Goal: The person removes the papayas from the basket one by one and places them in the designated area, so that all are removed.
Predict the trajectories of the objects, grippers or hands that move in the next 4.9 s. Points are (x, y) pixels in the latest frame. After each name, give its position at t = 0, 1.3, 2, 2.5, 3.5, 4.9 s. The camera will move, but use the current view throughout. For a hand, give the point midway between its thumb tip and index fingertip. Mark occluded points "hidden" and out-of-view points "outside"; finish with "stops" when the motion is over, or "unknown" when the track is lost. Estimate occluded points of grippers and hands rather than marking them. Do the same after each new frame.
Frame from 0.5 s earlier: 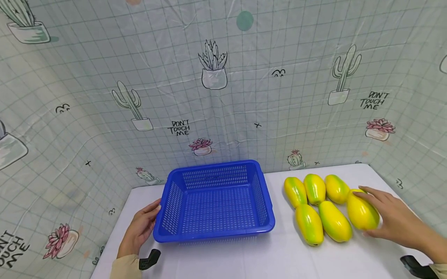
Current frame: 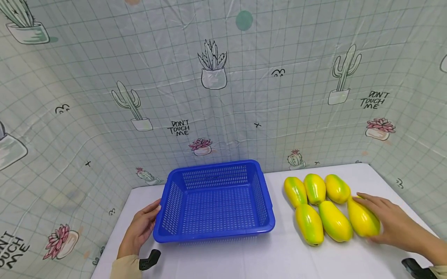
right hand: (357, 217) (352, 219) (354, 219) (354, 219) (355, 217) (365, 194)

